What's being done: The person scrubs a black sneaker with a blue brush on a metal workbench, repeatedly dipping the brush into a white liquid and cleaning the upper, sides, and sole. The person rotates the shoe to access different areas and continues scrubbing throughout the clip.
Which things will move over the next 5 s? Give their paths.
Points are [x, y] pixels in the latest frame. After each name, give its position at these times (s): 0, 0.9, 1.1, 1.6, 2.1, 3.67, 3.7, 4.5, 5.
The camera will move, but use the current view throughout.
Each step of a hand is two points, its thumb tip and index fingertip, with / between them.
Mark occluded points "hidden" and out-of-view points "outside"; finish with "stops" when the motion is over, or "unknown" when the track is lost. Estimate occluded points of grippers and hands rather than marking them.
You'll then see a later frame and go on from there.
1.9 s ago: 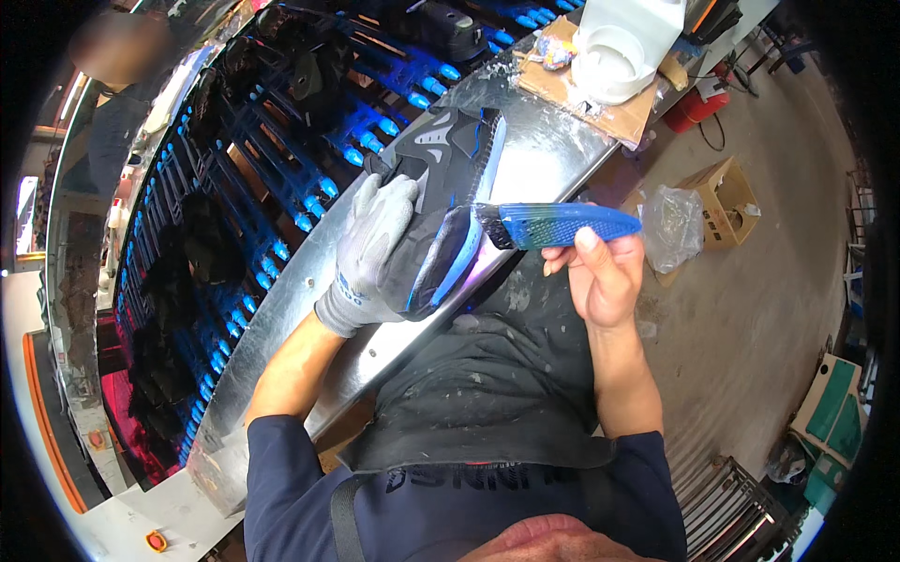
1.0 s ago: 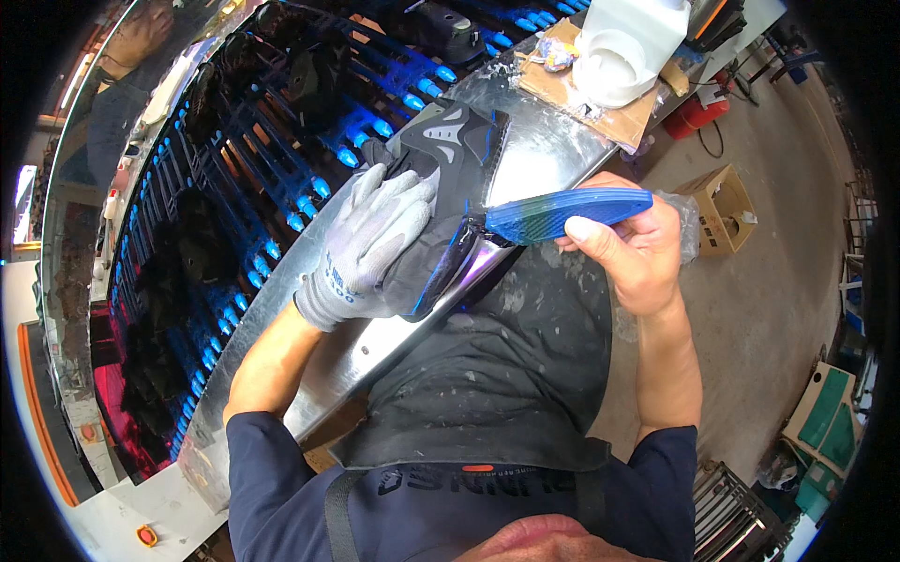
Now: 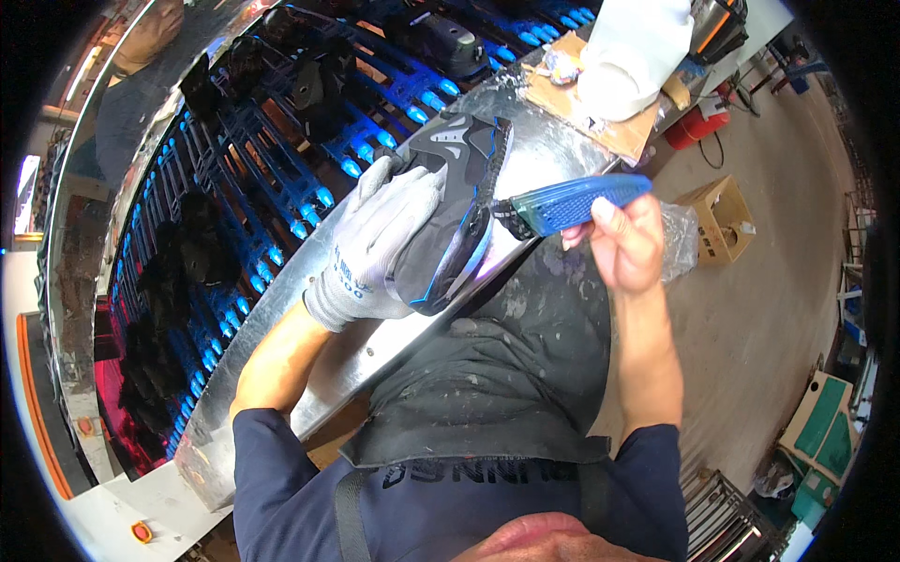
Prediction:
blue brush: [570, 204] [571, 263] [557, 309] [613, 270] [646, 275] [684, 172] [683, 158] [677, 100] [636, 81]
black sneaker: [447, 211] [451, 207] [455, 208] [498, 175] [546, 162] [537, 105] [531, 100] [423, 164] [426, 210]
left hand: [433, 251]/[441, 190] [450, 267]/[456, 169] [454, 267]/[462, 166] [484, 232]/[504, 111] [511, 204]/[533, 119] [505, 167]/[543, 81] [501, 160]/[541, 74] [388, 220]/[401, 140] [384, 211]/[421, 177]
right hand: [601, 201]/[574, 198] [574, 286]/[582, 256] [558, 325]/[575, 296] [610, 283]/[637, 257] [658, 295]/[671, 252] [703, 193]/[700, 157] [701, 182]/[698, 149] [680, 97]/[677, 99] [635, 83]/[647, 85]

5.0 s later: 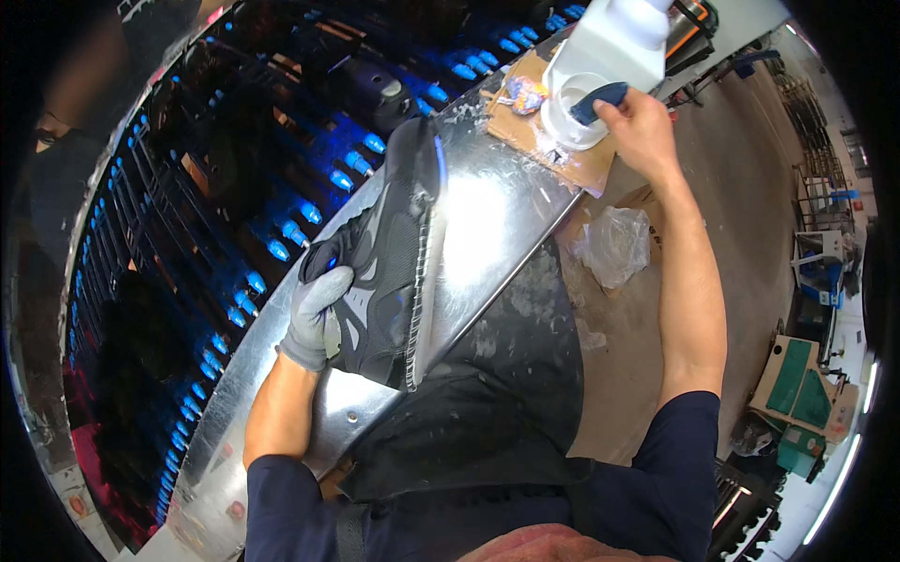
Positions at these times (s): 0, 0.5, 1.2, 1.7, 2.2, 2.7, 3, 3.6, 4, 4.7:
blue brush: [599, 101] [623, 117] [571, 212] [574, 225] [549, 303] [572, 235] [566, 263] [541, 287] [533, 302] [513, 326]
black sneaker: [388, 264] [398, 274] [400, 280] [403, 286] [409, 280] [419, 275] [416, 276] [416, 269] [416, 268] [424, 264]
left hand: [344, 274]/[377, 225] [353, 278]/[378, 233] [342, 307]/[371, 249] [345, 310]/[371, 246] [352, 298]/[380, 240] [372, 284]/[400, 228] [375, 286]/[405, 230] [382, 271]/[413, 224] [385, 271]/[416, 218] [395, 258]/[420, 209]
right hand: [599, 104]/[610, 104] [644, 122]/[630, 121] [588, 219]/[571, 210] [586, 240]/[576, 225] [548, 316]/[560, 289] [576, 253]/[579, 236] [569, 279]/[574, 259] [546, 292]/[555, 276] [540, 315]/[545, 293] [541, 329]/[523, 312]

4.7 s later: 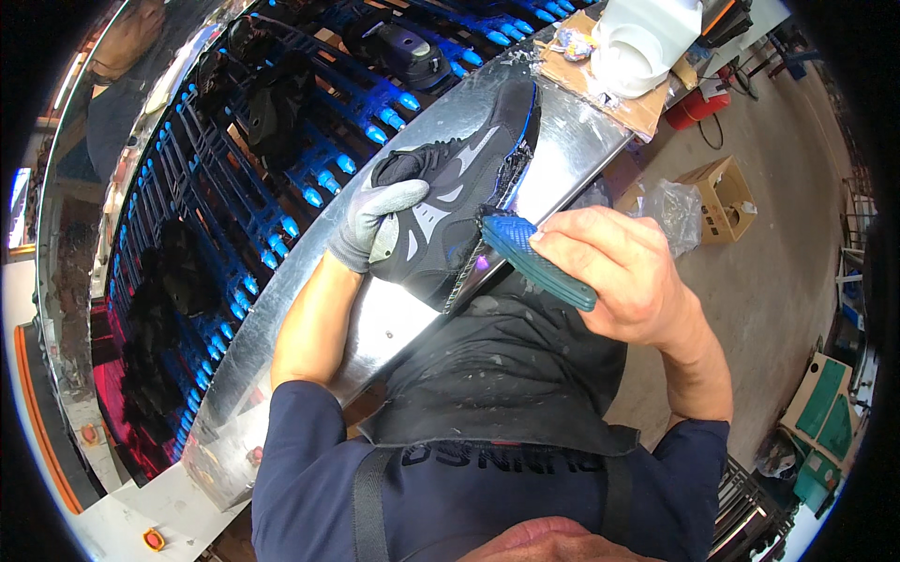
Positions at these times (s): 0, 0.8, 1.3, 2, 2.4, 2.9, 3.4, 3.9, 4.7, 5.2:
blue brush: [534, 259] [552, 260] [570, 209] [597, 225] [611, 213] [641, 164] [669, 186] [664, 190] [683, 128] [543, 229]
black sneaker: [453, 201] [461, 186] [449, 157] [459, 152] [462, 148] [472, 116] [492, 96] [501, 104] [474, 105] [469, 174]
left hand: [421, 190]/[453, 150] [432, 175]/[479, 138] [404, 123]/[455, 98] [421, 120]/[435, 100] [426, 115]/[439, 97] [416, 80]/[439, 65] [429, 50]/[475, 20] [453, 34]/[505, 42] [437, 98]/[463, 61] [408, 152]/[472, 149]
right hand: [566, 267]/[544, 242] [579, 257]/[560, 245] [573, 228]/[570, 205] [598, 238]/[607, 208] [627, 219]/[616, 200] [646, 186]/[645, 159] [674, 205]/[677, 157] [711, 206]/[679, 166] [693, 155]/[693, 127] [562, 246]/[562, 221]

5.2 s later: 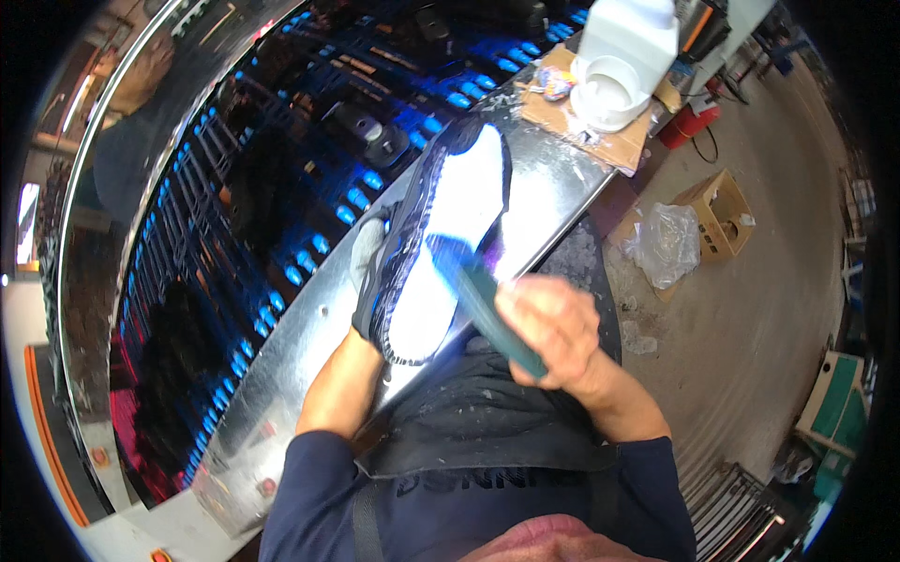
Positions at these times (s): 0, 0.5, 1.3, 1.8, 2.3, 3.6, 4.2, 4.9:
blue brush: [485, 305] [534, 202] [517, 209] [537, 191] [582, 186] [655, 90] [645, 80] [580, 189]
black sneaker: [433, 239] [319, 298] hidden hidden hidden hidden hidden hidden
black sneaker: [366, 133] [366, 133] [366, 133] [366, 133] [353, 210] [429, 207] [435, 232] [429, 242]
left hand: [372, 223]/[436, 212] [258, 308]/[281, 258] [201, 225]/[197, 224] [306, 148]/[341, 134] [329, 226]/[314, 175] [485, 261]/[440, 152] [450, 308]/[407, 217] [401, 296]/[387, 257]
right hand: [508, 318]/[502, 297] [564, 206]/[541, 205] [541, 213]/[524, 212] [564, 195]/[547, 193] [602, 194]/[587, 196] [655, 87]/[657, 95] [645, 72]/[652, 84] [599, 191]/[588, 188]

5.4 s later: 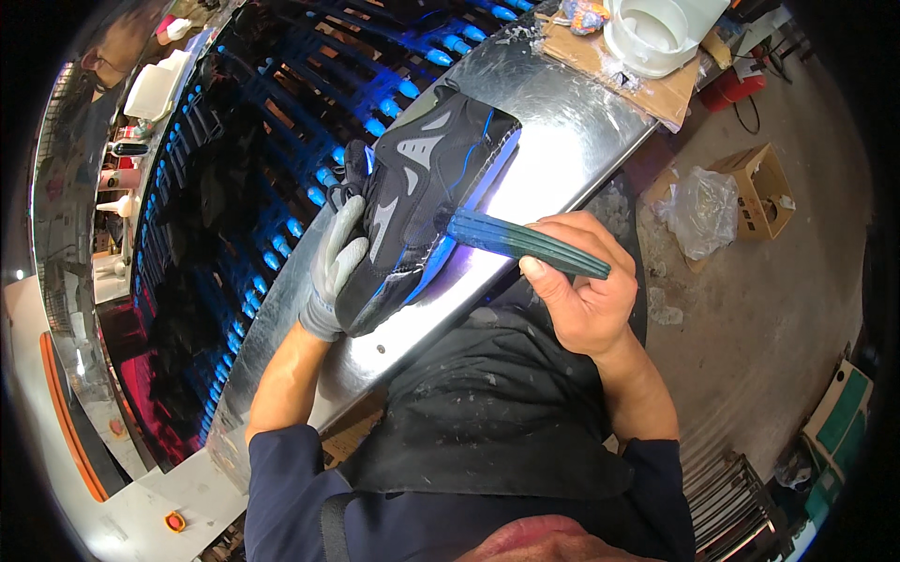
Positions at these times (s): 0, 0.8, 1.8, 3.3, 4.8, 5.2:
blue brush: [523, 242] [561, 189] [572, 184] [537, 240] [524, 313] [593, 213]
black sneaker: [419, 208] [428, 204] [404, 238] [417, 237] [452, 199] [472, 208]
left hand: [415, 269]/[412, 225] [386, 260]/[381, 231] [343, 290]/[336, 248] [344, 295]/[345, 249] [419, 265]/[406, 227] [485, 259]/[438, 187]
right hand: [526, 255]/[531, 228] [560, 203]/[565, 178] [577, 206]/[569, 195] [547, 253]/[545, 227] [530, 319]/[534, 291] [625, 216]/[600, 206]

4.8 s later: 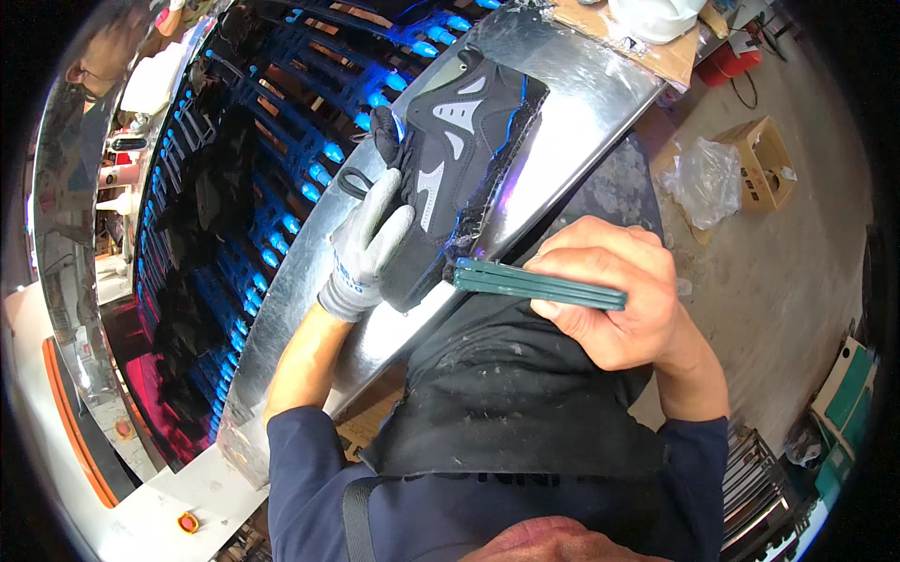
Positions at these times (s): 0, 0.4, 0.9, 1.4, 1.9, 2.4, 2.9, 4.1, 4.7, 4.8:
blue brush: [534, 284] [598, 183] [641, 199] [649, 249] [673, 327] [739, 289] [778, 204] [689, 5] [686, 58] [666, 83]
black sneaker: [453, 176] [474, 177] [473, 176] [483, 172] [521, 149] [589, 124] [606, 64] [467, 131] [479, 155] [481, 153]
left hand: [421, 246]/[406, 206] [489, 234]/[438, 157] [473, 253]/[475, 164] [476, 244]/[498, 139] [507, 214]/[532, 91] [540, 182]/[603, 62] [551, 127]/[610, 27] [408, 141]/[456, 104] [419, 173]/[454, 119] [418, 174]/[457, 120]
right hand: [541, 291]/[544, 260] [631, 185]/[605, 175] [652, 223]/[645, 208] [652, 278]/[658, 246] [663, 333]/[696, 323] [741, 307]/[773, 274] [791, 235]/[802, 183] outside/[694, 11] [709, 66]/[689, 59] [696, 87]/[673, 75]

